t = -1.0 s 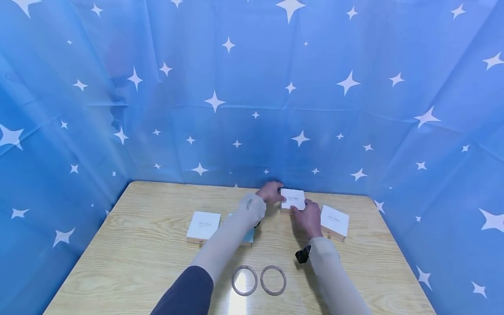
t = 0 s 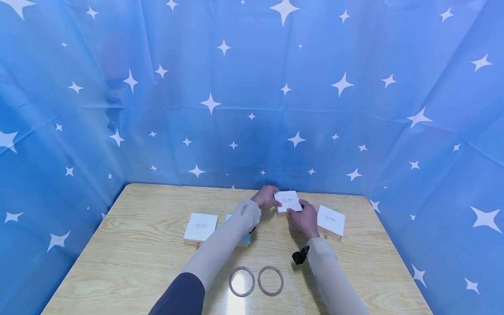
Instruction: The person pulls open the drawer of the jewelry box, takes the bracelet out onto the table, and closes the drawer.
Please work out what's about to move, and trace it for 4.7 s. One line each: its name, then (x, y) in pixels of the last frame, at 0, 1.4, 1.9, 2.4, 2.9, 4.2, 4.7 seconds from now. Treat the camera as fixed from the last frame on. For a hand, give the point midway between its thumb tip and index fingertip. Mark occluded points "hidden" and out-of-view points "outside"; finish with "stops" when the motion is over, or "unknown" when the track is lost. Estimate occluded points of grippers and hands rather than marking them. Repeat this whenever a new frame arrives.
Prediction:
white jewelry box with drawer: (287, 202) (281, 215) (277, 223) stops
left hand: (287, 198) (281, 219) (276, 225) (277, 228) (282, 221) (283, 227) (283, 227)
right hand: (302, 205) (293, 210) (288, 215) (288, 214) (297, 216) (297, 227) (301, 227)

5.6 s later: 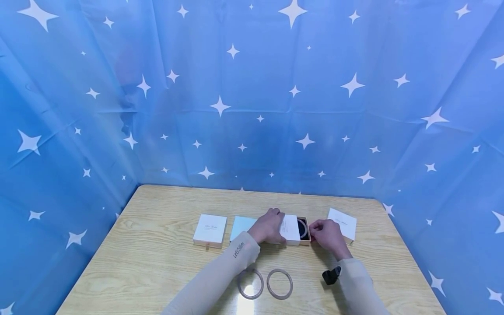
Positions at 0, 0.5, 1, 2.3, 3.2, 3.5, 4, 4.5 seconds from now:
right hand: (317, 231) (320, 231) (323, 231) (327, 230) (328, 230) (326, 223) (314, 225) (309, 229)

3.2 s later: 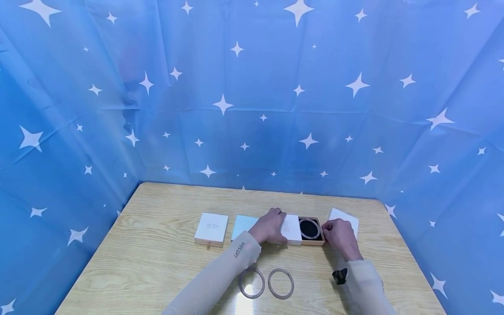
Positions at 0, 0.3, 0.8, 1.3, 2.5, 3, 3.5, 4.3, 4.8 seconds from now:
pale translucent bangle bracelet: (310, 229) (310, 229) (310, 229) (310, 229) (308, 228) (308, 228) (308, 227) (312, 227) (309, 242)
right hand: (329, 230) (328, 223) (316, 225) (311, 229) (309, 228) (308, 229) (307, 229) (312, 227) (307, 241)

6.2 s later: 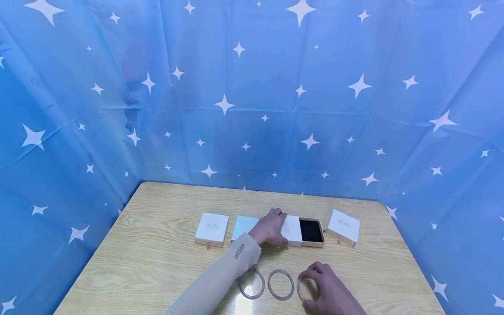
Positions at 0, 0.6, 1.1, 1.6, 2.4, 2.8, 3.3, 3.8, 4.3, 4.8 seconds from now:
right hand: (306, 293) (305, 292) (315, 256) (331, 231) (332, 236) (331, 235) (331, 234) (326, 233) (322, 231) (318, 231)

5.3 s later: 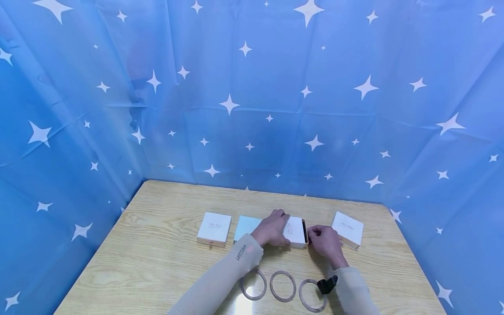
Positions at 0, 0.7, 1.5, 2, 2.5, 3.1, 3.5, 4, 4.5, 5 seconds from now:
left hand: (297, 230) (296, 230) (297, 222) (289, 227) (289, 231) (285, 235) (283, 229) (288, 220) stops
right hand: (315, 233) (310, 233) (311, 220) (306, 218) (304, 222) (307, 225) (307, 228) (303, 237) (298, 245) (301, 243)

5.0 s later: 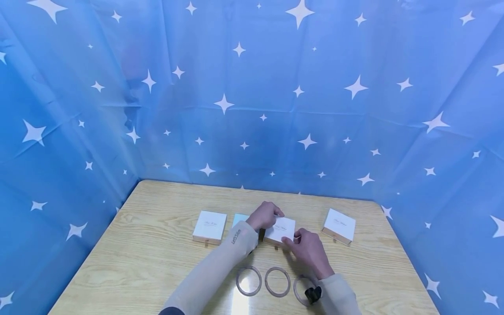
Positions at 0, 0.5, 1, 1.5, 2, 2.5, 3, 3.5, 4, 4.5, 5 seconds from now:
left hand: (283, 218) (304, 215) (323, 221) (330, 223) (332, 226) (333, 229) (331, 226) (331, 222) (333, 219) (333, 218) (330, 229)
right hand: (295, 239) (313, 225) (341, 210) (351, 212) (353, 219) (354, 220) (356, 223) (359, 233) (359, 239) (353, 226) (348, 233)

